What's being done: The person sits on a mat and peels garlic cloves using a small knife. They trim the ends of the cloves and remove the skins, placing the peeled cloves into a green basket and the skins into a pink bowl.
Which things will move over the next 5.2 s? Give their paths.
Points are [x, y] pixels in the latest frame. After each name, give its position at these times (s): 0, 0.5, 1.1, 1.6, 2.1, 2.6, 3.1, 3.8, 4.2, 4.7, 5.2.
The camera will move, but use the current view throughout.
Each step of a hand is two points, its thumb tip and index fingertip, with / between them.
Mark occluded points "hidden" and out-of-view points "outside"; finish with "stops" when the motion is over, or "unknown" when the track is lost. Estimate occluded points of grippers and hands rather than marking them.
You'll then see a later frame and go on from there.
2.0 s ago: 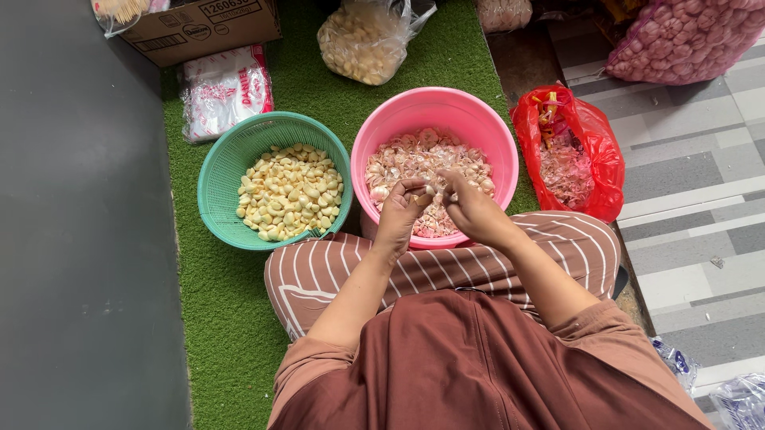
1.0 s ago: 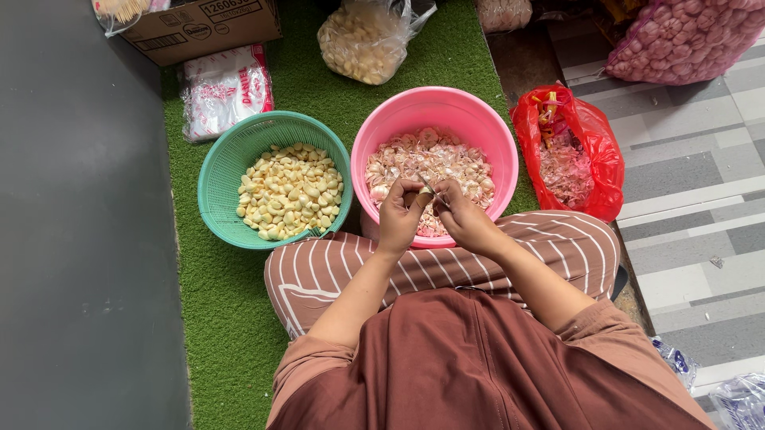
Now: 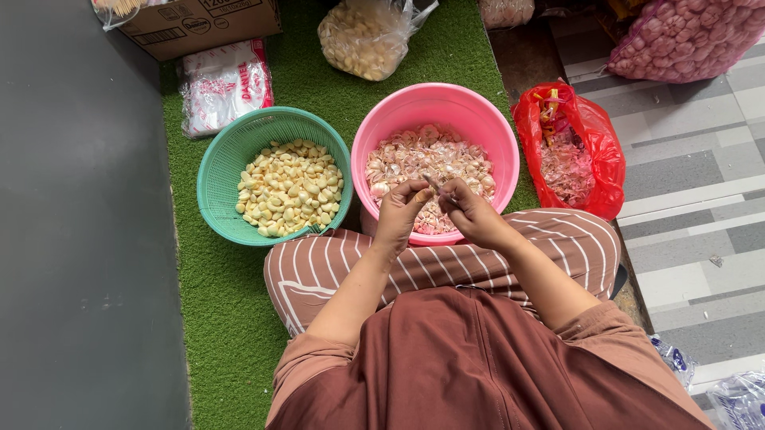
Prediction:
small knife: [436, 189] [456, 172] [457, 176] [436, 194] [442, 182] [438, 186] [441, 191] [484, 178] [474, 174] [438, 188] [439, 187]
garlic clove: [429, 190] [422, 185] [427, 188] [425, 189] [432, 184] [426, 185] [429, 188] [332, 176] hidden hidden hidden
garlic clove: hidden hidden hidden hidden hidden hidden hidden hidden hidden [407, 185] [430, 194]
left hand: [428, 193]/[429, 185] [423, 188]/[428, 180] [422, 191]/[426, 183] [428, 193]/[427, 187] [429, 189]/[428, 183] [424, 189]/[421, 182] [427, 191]/[425, 186] [330, 176]/[324, 169] [329, 180]/[318, 168] [413, 190]/[411, 178] [430, 202]/[429, 194]
right hand: [447, 208]/[441, 196] [463, 188]/[462, 173] [449, 194]/[460, 195] [446, 209]/[441, 181] [447, 200]/[443, 179] [450, 207]/[439, 177] [448, 205]/[442, 188] [474, 180]/[479, 184] [460, 192]/[466, 182] [446, 205]/[438, 194] [447, 206]/[441, 195]

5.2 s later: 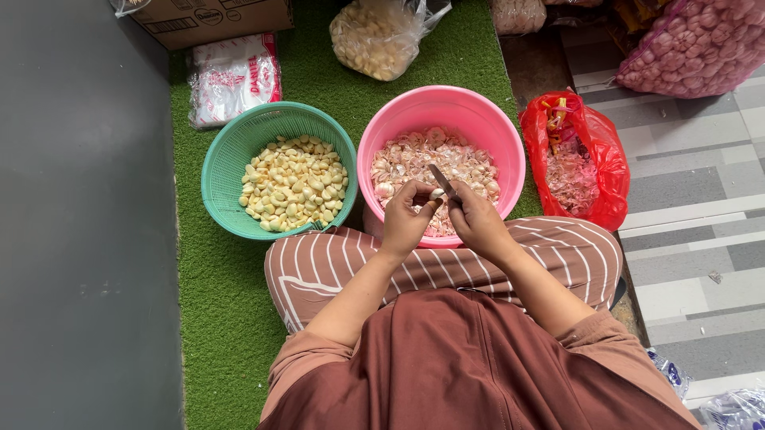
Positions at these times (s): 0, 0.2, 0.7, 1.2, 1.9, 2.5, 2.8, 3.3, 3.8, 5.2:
small knife: [446, 186] [443, 187] [452, 185] [449, 193] [451, 181] [438, 188] [448, 187] [448, 193] [468, 167] [443, 188]
left hand: [436, 202]/[435, 193] [436, 203]/[436, 195] [444, 205]/[445, 196] [448, 204]/[449, 196] [439, 195]/[436, 188] [442, 199]/[439, 195] [440, 195]/[440, 190] [440, 197]/[438, 186] [430, 194]/[432, 182] [429, 191]/[424, 182]
right hand: [453, 206]/[448, 194] [451, 206]/[449, 188] [456, 206]/[455, 195] [454, 205]/[455, 194] [462, 202]/[454, 171] [455, 210]/[449, 186] [454, 207]/[454, 189] [455, 207]/[452, 186] [476, 187]/[473, 173] [454, 209]/[446, 180]

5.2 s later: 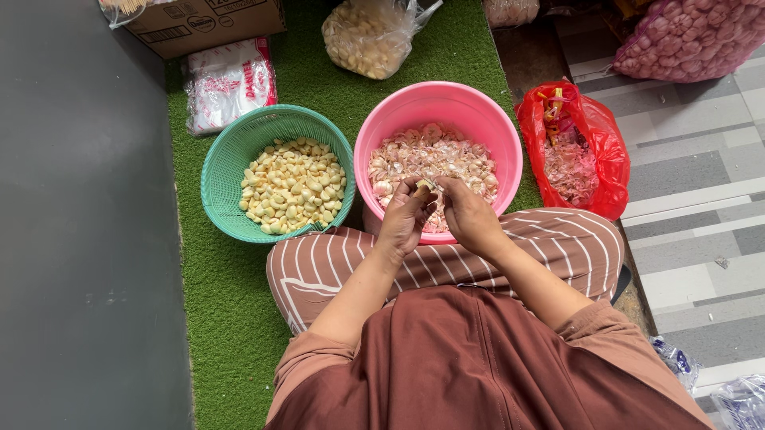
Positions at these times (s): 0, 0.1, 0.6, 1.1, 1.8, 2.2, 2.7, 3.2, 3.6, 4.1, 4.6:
small knife: [438, 186] [438, 184] [435, 181] [457, 164] [442, 190] [441, 182] [452, 176] [453, 175] [455, 171] [448, 184] [472, 176]
left hand: [424, 190]/[419, 182] [423, 190]/[420, 182] [428, 194]/[428, 181] [429, 194]/[430, 180] [426, 193]/[421, 182] [427, 192]/[426, 180] [430, 193]/[432, 178] [432, 192]/[434, 182] [432, 195]/[434, 182] [433, 195]/[430, 182] [332, 184]/[331, 184]
right hand: [449, 207]/[440, 178] [450, 203]/[441, 177] [454, 202]/[444, 180] [470, 188]/[464, 165] [452, 205]/[445, 184] [456, 196]/[450, 181] [462, 191]/[456, 178] [459, 197]/[453, 182] [464, 195]/[458, 170] [456, 200]/[451, 180] [469, 192]/[476, 188]

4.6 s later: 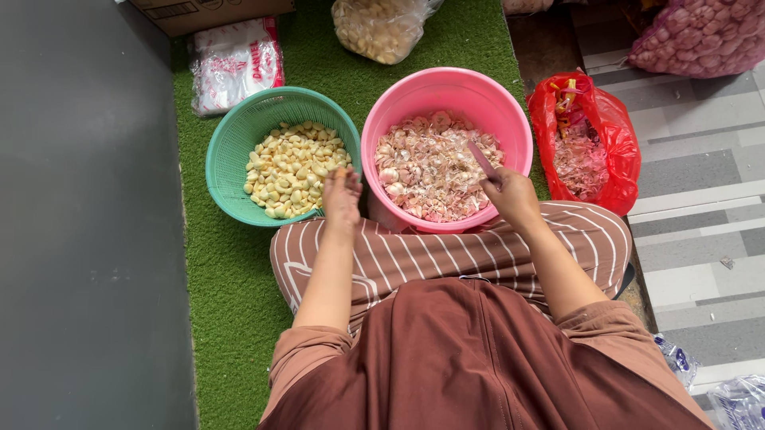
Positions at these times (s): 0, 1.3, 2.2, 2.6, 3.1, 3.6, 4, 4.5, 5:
small knife: [485, 165] [544, 177] [513, 151] [471, 135] [486, 136] [493, 134] [492, 132] [474, 151] [485, 151]
partial garlic bulb: hidden hidden hidden hidden hidden hidden [385, 160] [441, 167] [464, 154]
left hand: [340, 168]/[340, 167] [277, 164]/[278, 157] [419, 148]/[415, 138] [396, 198]/[400, 172] [409, 153]/[397, 128] [396, 159]/[409, 146] [399, 172]/[399, 172] [430, 164]/[432, 157] [446, 154]/[444, 142]
right hand: [482, 181]/[488, 177] [537, 182]/[552, 165] [501, 161]/[524, 129] [466, 153]/[477, 114] [474, 150]/[491, 120] [481, 149]/[498, 117] [481, 147]/[497, 113] [461, 175]/[472, 139] [472, 162]/[468, 154]

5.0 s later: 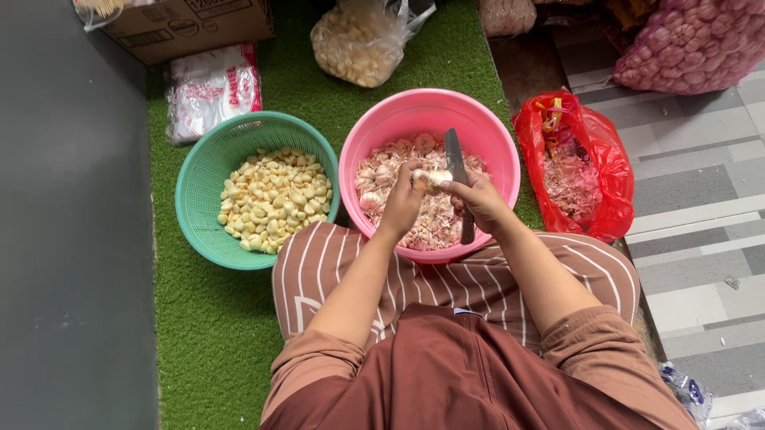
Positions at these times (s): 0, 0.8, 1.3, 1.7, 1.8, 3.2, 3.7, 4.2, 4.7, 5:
small knife: [459, 174] [456, 184] [457, 176] [436, 188] [441, 177] [454, 163] [454, 165] [457, 171] [446, 179] [449, 168]
partial garlic bulb: [439, 178] [437, 197] [439, 188] [427, 203] [413, 210] hidden hidden hidden hidden hidden
garlic clove: hidden hidden [397, 180] [402, 166] [402, 167] [423, 174] [434, 176] [428, 171] [432, 176] [434, 177]
left hand: [421, 179]/[418, 167] [422, 196]/[418, 189] [394, 171]/[396, 177] [405, 166]/[404, 163] [406, 164]/[410, 167] [426, 180]/[419, 158] [442, 184]/[439, 173] [427, 175]/[425, 166] [430, 179]/[431, 173] [430, 178]/[437, 169]
right hand: [447, 186]/[443, 178] [436, 213]/[436, 197] [434, 201]/[439, 180] [427, 215]/[429, 194] [437, 197]/[438, 187] [451, 186]/[453, 179] [454, 185]/[456, 180] [461, 183]/[464, 157] [449, 196]/[449, 175] [448, 189]/[447, 175]

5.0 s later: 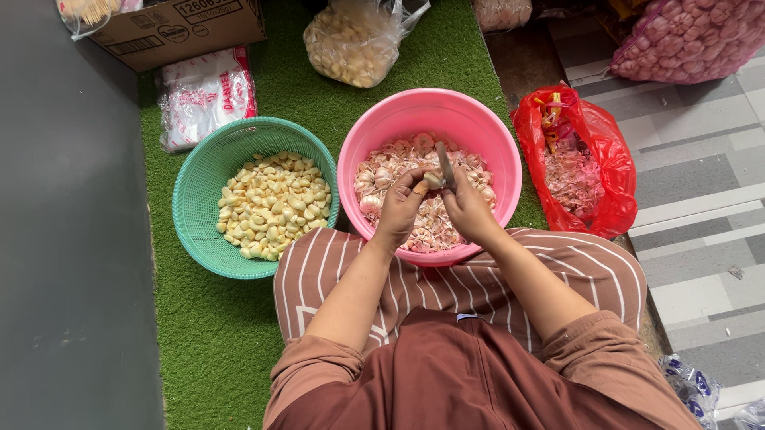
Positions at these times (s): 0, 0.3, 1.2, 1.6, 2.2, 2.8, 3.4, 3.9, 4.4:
small knife: [447, 171] [444, 176] [434, 186] [455, 177] [432, 183] [463, 180] [442, 190] [462, 175] [452, 182]
left hand: [427, 181]/[435, 172] [430, 184]/[431, 166] [436, 192]/[423, 185] [433, 192]/[419, 182] [438, 193]/[426, 184] [430, 188]/[425, 172] [438, 194]/[430, 182] [436, 189]/[427, 178] [434, 186]/[428, 173]
right hand: [447, 192]/[445, 178] [447, 192]/[448, 176] [448, 208]/[441, 179] [458, 191]/[455, 168] [445, 205]/[442, 179] [465, 190]/[466, 174] [450, 203]/[446, 178] [465, 182]/[463, 168] [452, 195]/[454, 186]

